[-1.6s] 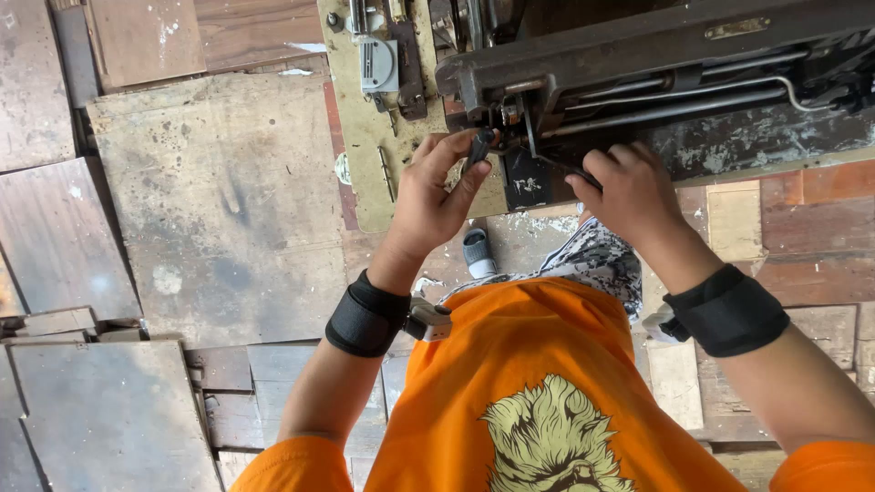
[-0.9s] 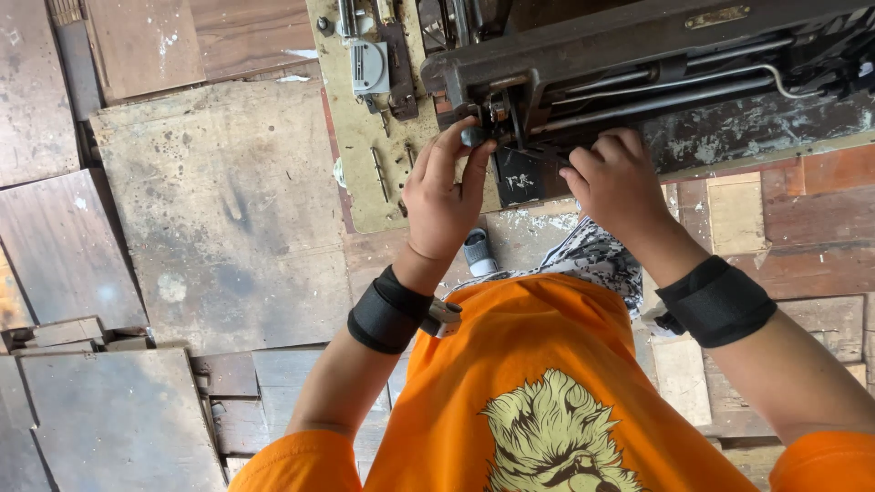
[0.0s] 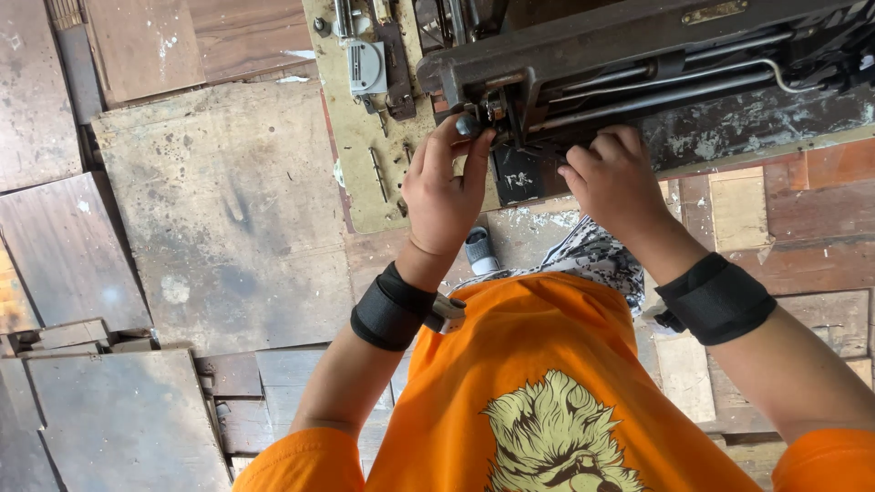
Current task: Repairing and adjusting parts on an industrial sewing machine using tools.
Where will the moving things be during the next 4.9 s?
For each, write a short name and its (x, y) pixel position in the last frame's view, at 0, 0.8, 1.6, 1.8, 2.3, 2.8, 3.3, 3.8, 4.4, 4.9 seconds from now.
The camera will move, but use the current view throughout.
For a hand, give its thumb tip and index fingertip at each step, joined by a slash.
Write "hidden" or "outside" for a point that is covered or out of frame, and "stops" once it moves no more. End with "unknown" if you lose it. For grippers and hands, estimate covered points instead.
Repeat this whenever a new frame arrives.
stubby black-handled screwdriver: (470, 126) (472, 140) (462, 149) (457, 150) (451, 147) (464, 137) (470, 152) (431, 149) (443, 140) (440, 142)
black needle-nose pliers: (552, 154) (555, 178) (529, 190) (527, 193) (523, 190) (524, 189) (523, 191) (526, 183) stops
left hand: (484, 135)/(461, 115) (509, 133)/(465, 132) (506, 134)/(455, 113) (498, 139)/(457, 112) (450, 159)/(459, 118) (469, 152)/(473, 117) (500, 153)/(457, 145) (460, 138)/(421, 144) (469, 142)/(439, 118) (464, 142)/(434, 118)
right hand: (562, 172)/(574, 162) (577, 187)/(583, 187) (544, 174)/(543, 200) (540, 176)/(539, 197) (541, 180)/(542, 199) (544, 176)/(540, 197) (545, 177)/(538, 203) (547, 179)/(551, 197) (543, 173)/(551, 191) (542, 173)/(551, 191)

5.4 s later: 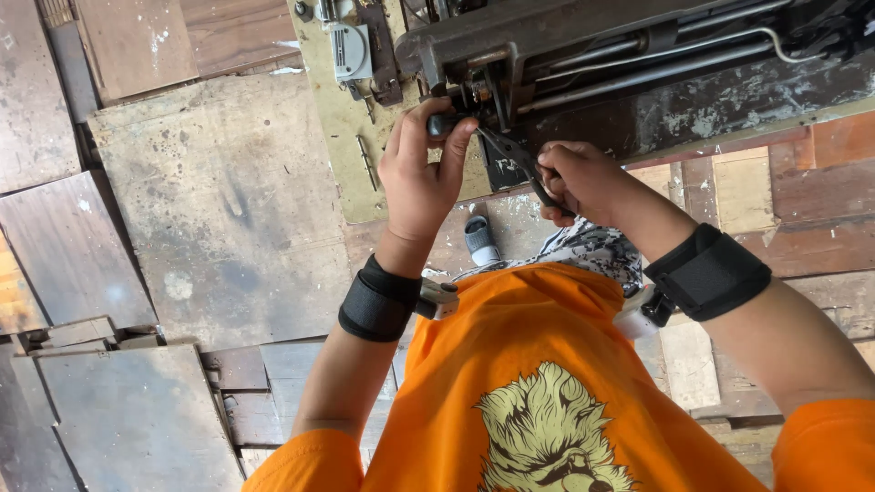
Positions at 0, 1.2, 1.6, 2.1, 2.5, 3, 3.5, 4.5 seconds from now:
stubby black-handled screwdriver: (446, 124) (462, 114) (438, 104) (467, 111) (464, 123) (458, 127) (434, 124) (450, 119)
left hand: (474, 124)/(444, 103) (486, 111)/(449, 62) (459, 124)/(459, 68) (475, 117)/(466, 79) (496, 115)/(458, 113) (489, 114)/(479, 96) (422, 133)/(416, 89) (459, 128)/(438, 86)

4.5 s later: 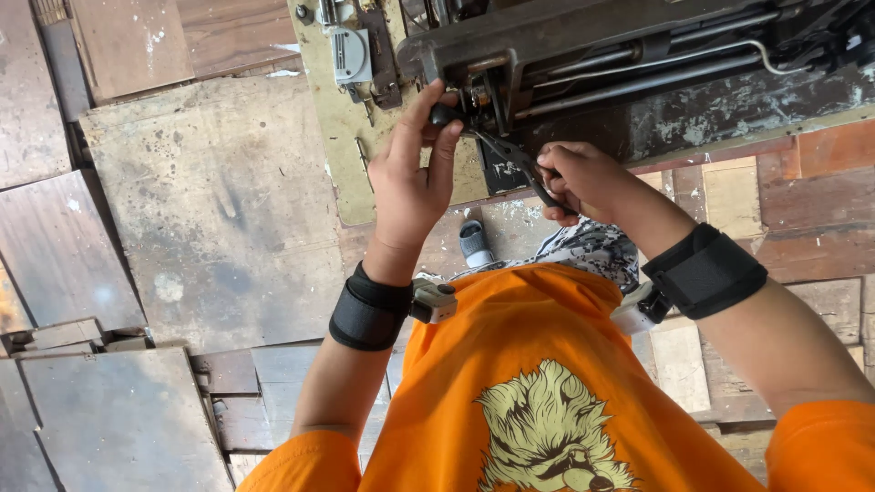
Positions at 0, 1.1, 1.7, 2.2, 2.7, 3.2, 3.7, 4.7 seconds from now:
stubby black-handled screwdriver: (447, 116) (463, 111) (463, 109) (468, 117) (472, 125) (454, 116) (459, 129) (310, 152)
black needle-nose pliers: (528, 167) (528, 169) (529, 169) (529, 172) (527, 175) (526, 171) (525, 172) (474, 181)
left hand: (456, 125)/(435, 83) (467, 123)/(462, 71) (465, 120)/(460, 72) (488, 113)/(485, 73) (506, 122)/(479, 80) (461, 112)/(456, 100) (495, 108)/(442, 142) (282, 126)/(283, 171)
right hand: (544, 158)/(552, 176) (544, 159)/(549, 176) (543, 159)/(548, 176) (543, 158)/(547, 182) (541, 159)/(541, 183) (540, 156)/(545, 180) (540, 157)/(542, 180) (488, 178)/(493, 194)

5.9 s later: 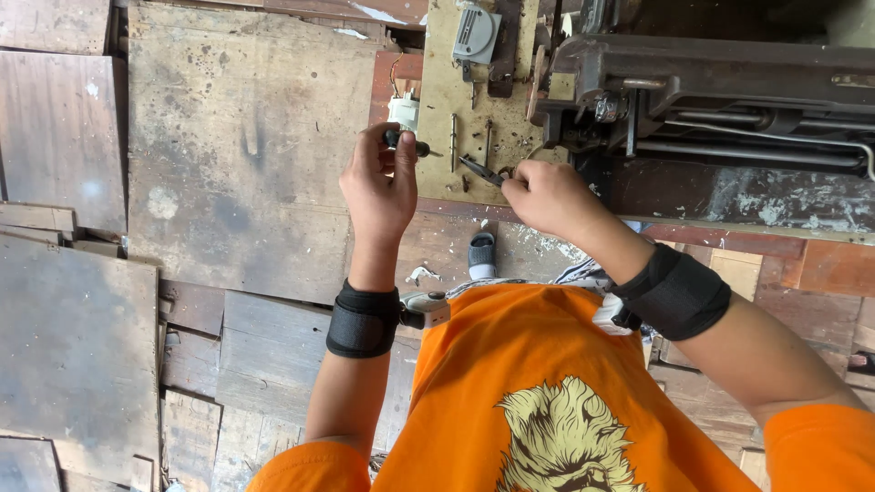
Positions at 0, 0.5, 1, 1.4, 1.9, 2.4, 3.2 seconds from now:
stubby black-handled screwdriver: (412, 145) (412, 141) (433, 130) (570, 141) (608, 143) (618, 223) (666, 166)
black needle-nose pliers: (498, 180) (504, 183) (571, 199) (625, 195) (639, 211) (630, 191) (630, 191)
left hand: (407, 134)/(397, 129) (407, 132)/(398, 127) (423, 118)/(414, 106) (589, 147)/(577, 112) (613, 153)/(619, 110) (632, 258)/(645, 232) (632, 166)/(659, 44)
right hand: (506, 182)/(518, 187) (517, 183)/(527, 204) (587, 206)/(599, 214) (637, 207)/(651, 218) (653, 223)/(673, 223) (607, 245)/(628, 204) (655, 172)/(683, 166)

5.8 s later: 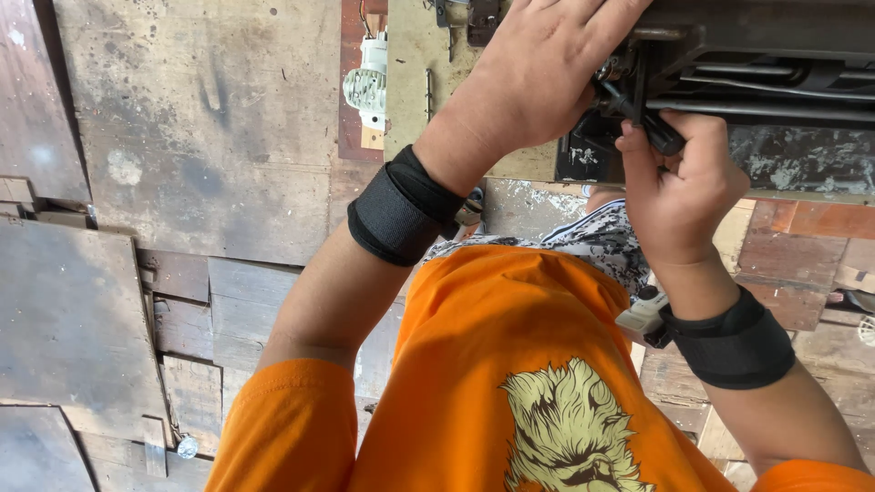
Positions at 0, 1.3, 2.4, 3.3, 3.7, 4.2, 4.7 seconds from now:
stubby black-handled screwdriver: (648, 122) (648, 108) (685, 162) (654, 153) (673, 163) (696, 179) (672, 180)
right hand: (629, 129)/(661, 120) (625, 117)/(664, 126) (686, 172)/(710, 159) (655, 162)/(674, 147) (662, 164)/(682, 158) (684, 175)/(698, 162) (653, 183)/(665, 162)

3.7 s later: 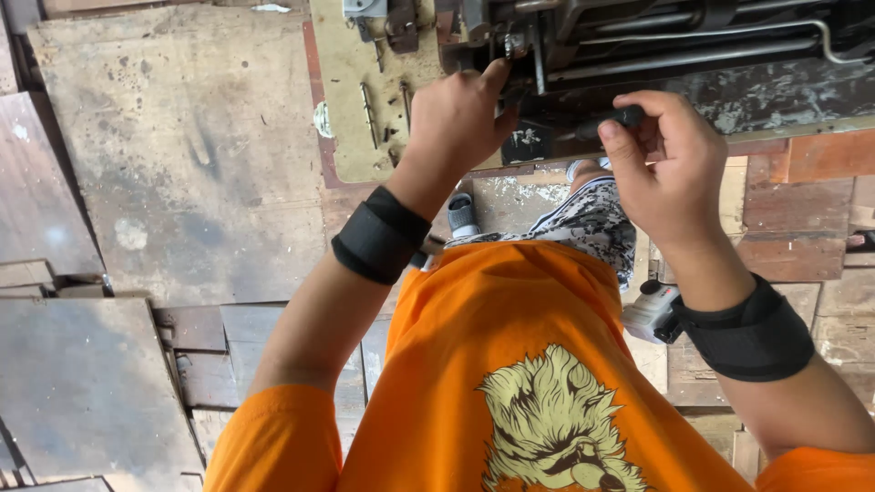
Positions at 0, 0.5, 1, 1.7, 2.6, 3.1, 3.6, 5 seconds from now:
stubby black-handled screwdriver: (614, 120) (641, 131) (616, 136) (604, 86) (592, 67) (603, 101) (565, 136) (563, 129)
left hand: (511, 105)/(500, 66) (517, 116)/(495, 85) (535, 131)/(489, 142) (530, 114)/(498, 104) (518, 94)/(500, 83) (500, 102)/(472, 38) (502, 93)/(488, 27) (510, 101)/(488, 65)
right hand: (603, 123)/(622, 113) (627, 128)/(639, 114) (597, 143)/(605, 121) (613, 99)/(626, 80) (601, 72)/(612, 43) (609, 101)/(628, 86) (585, 149)/(584, 136) (563, 140)/(570, 146)

